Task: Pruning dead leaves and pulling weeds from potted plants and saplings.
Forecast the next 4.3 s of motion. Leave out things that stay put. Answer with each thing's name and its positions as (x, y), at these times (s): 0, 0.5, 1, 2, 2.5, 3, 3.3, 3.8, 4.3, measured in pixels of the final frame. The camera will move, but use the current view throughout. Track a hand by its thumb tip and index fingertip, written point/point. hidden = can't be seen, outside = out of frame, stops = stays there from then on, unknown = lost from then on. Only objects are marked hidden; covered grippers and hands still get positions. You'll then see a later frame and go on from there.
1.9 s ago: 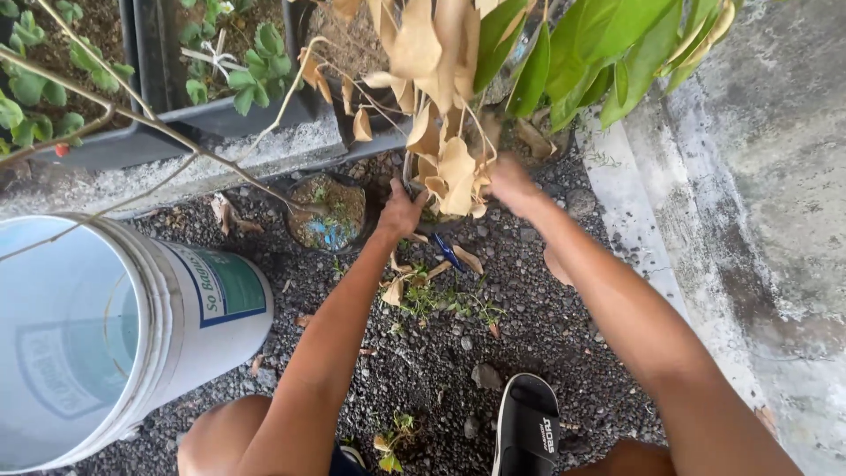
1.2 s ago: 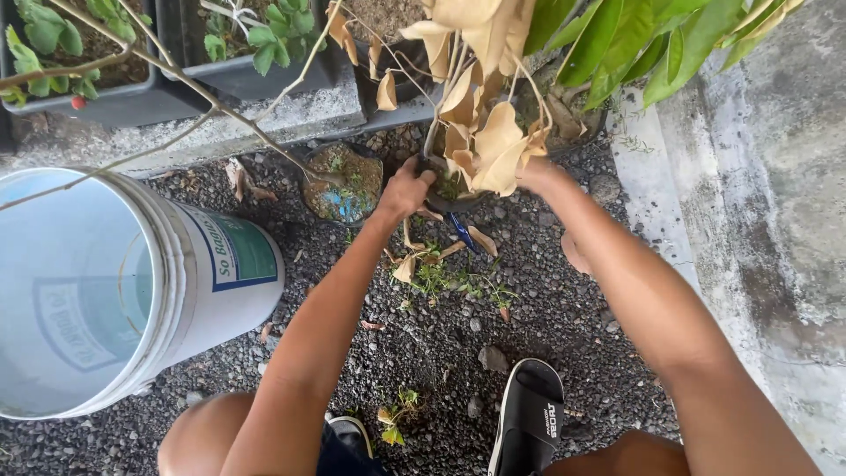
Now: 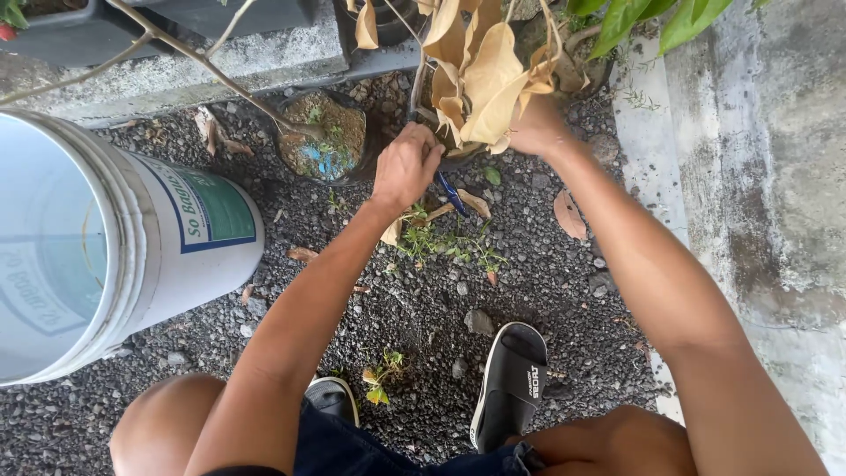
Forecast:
potted sapling with dried brown leaves: (452, 103) (448, 96) (426, 90) (408, 91) (409, 95) (402, 81) (399, 82) (403, 81) (402, 73)
clump of leafy green weeds: hidden hidden (493, 68) (423, 103) (410, 229) (431, 252) (451, 235) stops
long curled tan dead leaf: hidden hidden (382, 107) (382, 107) (382, 107) (382, 107) (405, 126) (452, 250) (452, 250)
left hand: (439, 149)/(428, 151) (419, 97)/(412, 96) (401, 82)/(397, 84) (376, 88)/(380, 71) (388, 78)/(385, 70) (376, 74)/(378, 65) (376, 77)/(379, 66) (376, 80)/(378, 71) (379, 86)/(373, 79)
right hand: (489, 125)/(485, 104) (486, 119)/(486, 115) (477, 116)/(472, 110) (403, 140)/(416, 139) (384, 218)/(384, 176) (413, 243)/(407, 226) (409, 109)/(415, 92) (440, 203)/(445, 191) (509, 15)/(512, 9)

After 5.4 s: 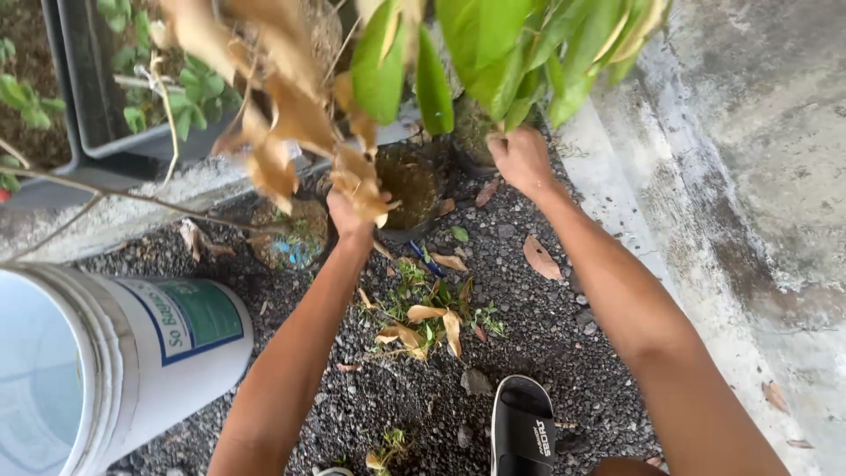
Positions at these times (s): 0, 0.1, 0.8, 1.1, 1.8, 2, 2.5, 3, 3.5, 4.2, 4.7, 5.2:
broad pale dead leaf: hidden hidden hidden hidden (508, 228) (461, 239) stops
narrow olive-brown dead leaf: hidden hidden (493, 167) (489, 225) (459, 279) stops
left hand: (358, 183)/(366, 175) (365, 180)/(368, 174) (417, 186)/(417, 199) (428, 188)/(427, 203) (441, 201)/(441, 216) (448, 200)/(449, 216) (440, 218)/(441, 232) (388, 224)/(379, 236) (330, 270)/(327, 269) (245, 249)/(239, 247) (233, 238)/(244, 254) (298, 290)/(294, 308)
right hand: (493, 143)/(494, 136) (514, 127)/(514, 128) (508, 154)/(511, 169) (476, 193)/(489, 195) (489, 184)/(493, 186) (479, 229)/(484, 220) (495, 163)/(498, 166) (428, 185)/(418, 178) (362, 225)/(367, 217) (292, 222)/(289, 222) (296, 232)/(300, 225) (295, 247)/(298, 245)

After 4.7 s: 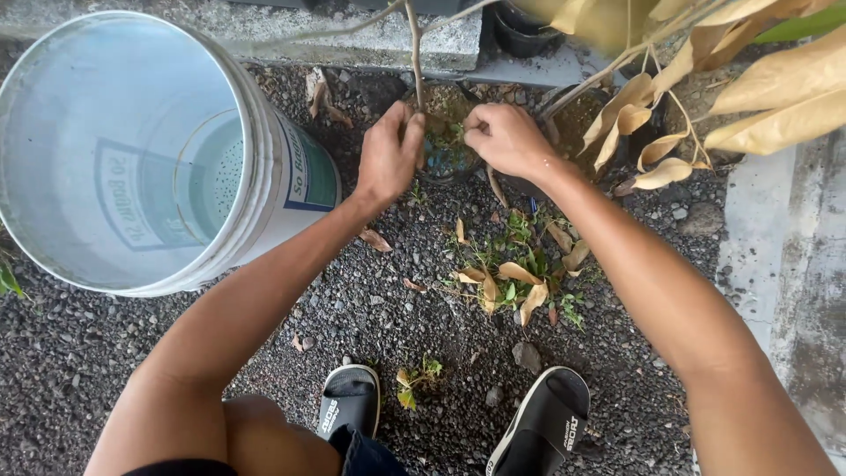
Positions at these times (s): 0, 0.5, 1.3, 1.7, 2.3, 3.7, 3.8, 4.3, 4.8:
left hand: (419, 112)/(416, 134) (443, 196)/(428, 212) (551, 131)/(523, 117) (533, 119)/(518, 120) (589, 188)/(567, 185) unknown
right hand: (467, 137)/(470, 130) (455, 151)/(457, 150) (601, 149)/(605, 146) (557, 238)/(554, 232) (616, 218)/(604, 205) unknown

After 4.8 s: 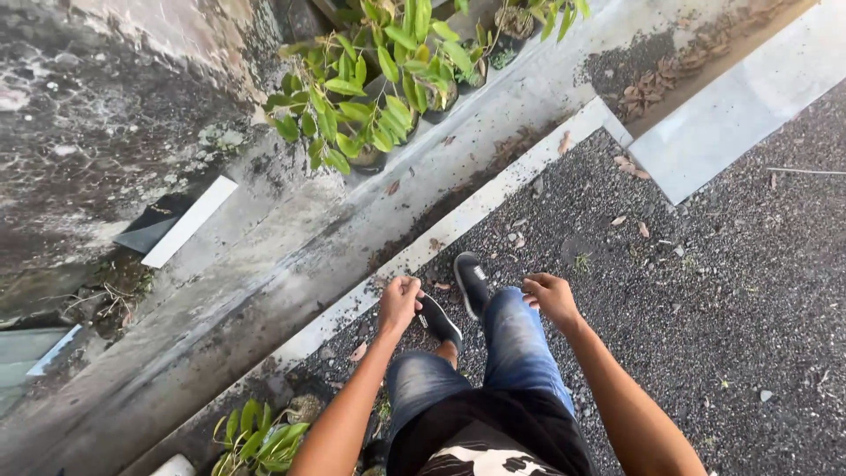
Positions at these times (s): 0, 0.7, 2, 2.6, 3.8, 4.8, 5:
left hand: (418, 280)/(417, 284) (474, 188)/(473, 196) (411, 148)/(405, 143) (411, 145)/(399, 139) (401, 146)/(396, 141) stops
right hand: (527, 280)/(523, 279) (573, 152)/(565, 156) (419, 140)/(415, 130) (423, 125)/(421, 123) (408, 128)/(405, 123) (410, 137)/(403, 128) (408, 136)/(404, 131)

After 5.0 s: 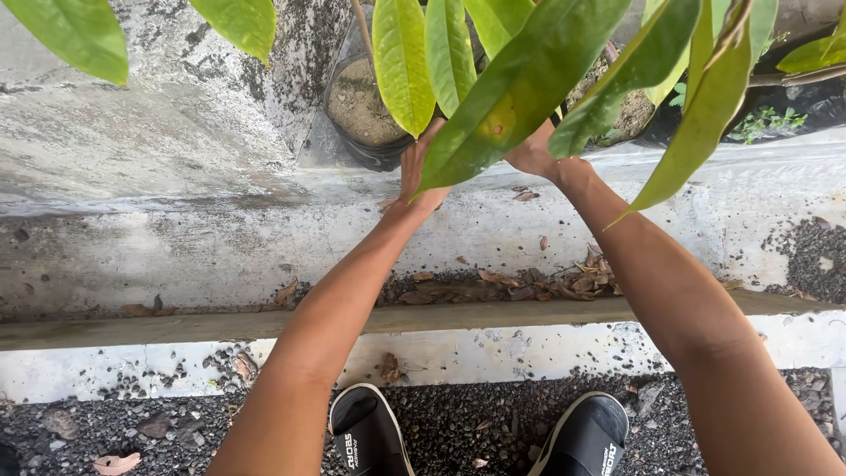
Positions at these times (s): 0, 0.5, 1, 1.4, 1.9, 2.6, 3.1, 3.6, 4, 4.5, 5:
small feathery green weed sprig: hidden hidden hidden hidden hidden (508, 101) (483, 242) stops
left hand: (456, 143)/(449, 135) (452, 143)/(450, 123) (448, 142)/(447, 130) (456, 144)/(458, 124) (534, 103)/(529, 72) (532, 40)/outside (490, 122)/(462, 151) (476, 139)/(468, 147) (472, 143)/(469, 149) (353, 107)/(346, 106) (359, 106)/(367, 85)
right hand: (490, 138)/(491, 121) (510, 107)/(508, 98) (509, 87)/(490, 81) (519, 88)/(498, 79) (500, 83)/(490, 70) (506, 124)/(510, 133) (542, 209)/(542, 208) (471, 88)/(478, 76) (456, 91)/(460, 71) (410, 103)/(408, 95) (394, 105)/(387, 95)

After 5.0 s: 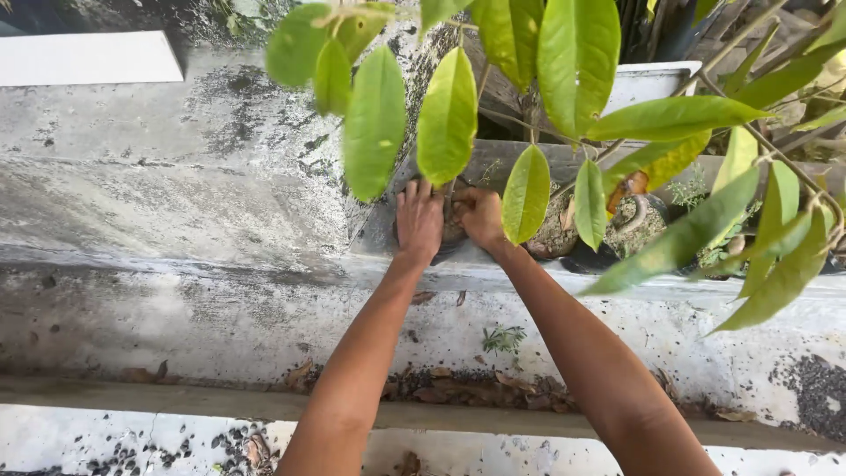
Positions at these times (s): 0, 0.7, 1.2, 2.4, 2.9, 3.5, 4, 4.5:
left hand: (432, 204)/(440, 188) (425, 195)/(422, 199) (459, 224)/(456, 225) (626, 231)/(621, 210) (603, 210)/(609, 201) (595, 208)/(600, 202) (598, 210)/(596, 210) (642, 242)/(626, 240)
right hand: (459, 206)/(453, 197) (477, 214)/(468, 204) (485, 226)/(475, 227) (635, 267)/(650, 267) (642, 268)/(643, 265) (631, 267)/(632, 262) (651, 264)/(649, 268) (650, 209)/(652, 200)

